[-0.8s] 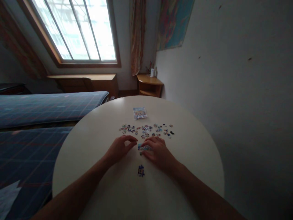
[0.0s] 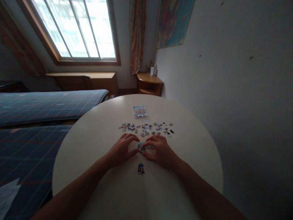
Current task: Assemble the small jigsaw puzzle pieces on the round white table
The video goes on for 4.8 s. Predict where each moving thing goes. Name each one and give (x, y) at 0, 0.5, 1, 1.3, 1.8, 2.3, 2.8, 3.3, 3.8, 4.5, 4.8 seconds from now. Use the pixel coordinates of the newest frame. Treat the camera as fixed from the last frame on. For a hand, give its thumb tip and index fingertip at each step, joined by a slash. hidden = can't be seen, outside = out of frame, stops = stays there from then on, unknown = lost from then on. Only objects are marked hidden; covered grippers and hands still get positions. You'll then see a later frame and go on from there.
left hand: (137, 149)/(139, 143) (138, 148)/(139, 140) (138, 148)/(139, 140) (138, 148)/(140, 140) (138, 148)/(139, 140) (140, 151)/(140, 140) (137, 151)/(139, 141) (117, 131)/(117, 127) (119, 129)/(119, 129) (124, 132)/(123, 130) (123, 132)/(122, 131)
right hand: (144, 154)/(143, 148) (145, 158)/(143, 152) (145, 158)/(144, 153) (144, 158)/(143, 154) (145, 158)/(143, 154) (147, 157)/(145, 152) (143, 156)/(142, 155) (147, 152)/(143, 148) (148, 150)/(144, 144) stops

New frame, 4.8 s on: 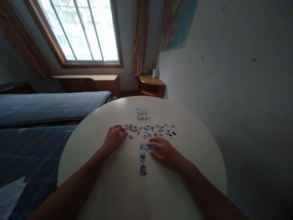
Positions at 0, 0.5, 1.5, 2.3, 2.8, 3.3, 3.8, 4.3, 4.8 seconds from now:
pale blue and cream jigsaw piece: (126, 132) (128, 134) (161, 152) stops
left hand: (126, 133)/(125, 132) (127, 134)/(127, 134) (152, 166)/(158, 152) (152, 169)/(159, 153) (152, 169)/(159, 153) (152, 170)/(158, 153) (152, 170)/(158, 153) (150, 165)/(157, 151) (142, 151)/(146, 148)
right hand: (151, 153)/(147, 145) (151, 153)/(147, 145) (163, 152)/(161, 152) (162, 152)/(162, 152) (160, 154)/(161, 151) (162, 150)/(162, 149) (161, 152)/(162, 151) (162, 148)/(161, 148) (166, 144)/(165, 144)

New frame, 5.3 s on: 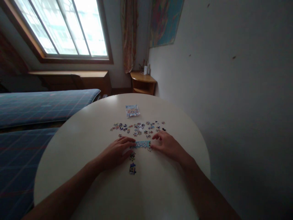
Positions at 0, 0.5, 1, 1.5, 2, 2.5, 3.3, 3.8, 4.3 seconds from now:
left hand: (132, 151)/(137, 147) (132, 152)/(138, 147) (130, 150)/(138, 146) (128, 144)/(132, 139) (117, 137)/(119, 137) (120, 137)/(121, 136) (110, 133)/(111, 128) (111, 132)/(111, 127) (116, 132)/(116, 124)
right hand: (152, 145)/(153, 140) (164, 134)/(163, 128) (165, 132)/(163, 129) stops

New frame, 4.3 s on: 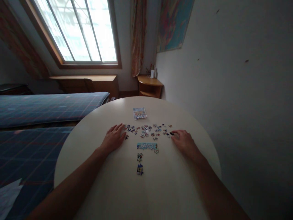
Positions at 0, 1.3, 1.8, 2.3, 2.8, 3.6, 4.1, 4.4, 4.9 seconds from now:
light blue jigsaw piece: hidden hidden (119, 131) (141, 144) (151, 147) (154, 151) (153, 151) stops
left hand: (124, 133)/(124, 125) (119, 131)/(120, 130) (119, 132)/(120, 132) (142, 143)/(137, 143) (142, 147)/(144, 143) (145, 165)/(153, 153) (148, 165)/(152, 153) (149, 168)/(154, 154) (148, 167)/(153, 156)
right hand: (173, 136)/(172, 133) (172, 136)/(172, 133) (173, 136)/(172, 132) (146, 148)/(144, 141) (151, 150)/(150, 146) (157, 155)/(154, 149) stops

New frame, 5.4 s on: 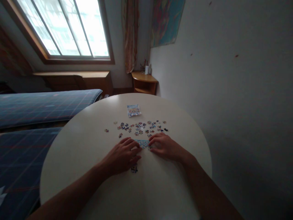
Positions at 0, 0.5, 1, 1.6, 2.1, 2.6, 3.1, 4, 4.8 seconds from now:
left hand: (140, 157)/(143, 152) (136, 152)/(139, 148) (132, 148)/(137, 148) (132, 150)/(140, 148) (133, 153)/(140, 149) (133, 154)/(140, 150) (133, 150)/(137, 146) (130, 142)/(134, 137) (136, 153)/(141, 147)
right hand: (151, 150)/(148, 147) (151, 150)/(149, 147) (143, 152)/(142, 150) (141, 151)/(141, 149) (141, 149)/(141, 147) (143, 148)/(142, 148) (159, 133)/(155, 130) (156, 131)/(153, 130) (139, 129)/(139, 129)

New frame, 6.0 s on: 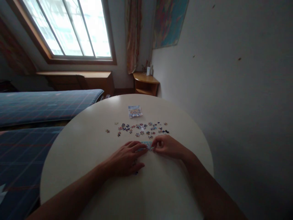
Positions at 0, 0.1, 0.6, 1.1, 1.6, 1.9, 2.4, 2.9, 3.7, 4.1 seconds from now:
left hand: (143, 165)/(151, 152) (143, 165)/(151, 153) (145, 167)/(151, 152) (146, 168)/(151, 153) (145, 166)/(152, 151) (145, 163)/(152, 151) (144, 163)/(152, 149) (135, 147)/(138, 137) (126, 139)/(126, 130) (121, 136)/(118, 128)
right hand: (155, 149)/(152, 149) (155, 150)/(152, 149) (155, 150)/(151, 149) (154, 151)/(151, 148) (151, 148)/(152, 147) (150, 147)/(152, 147) (150, 147)/(152, 147) (159, 134)/(158, 128) (158, 135)/(160, 127) (158, 135)/(160, 127)

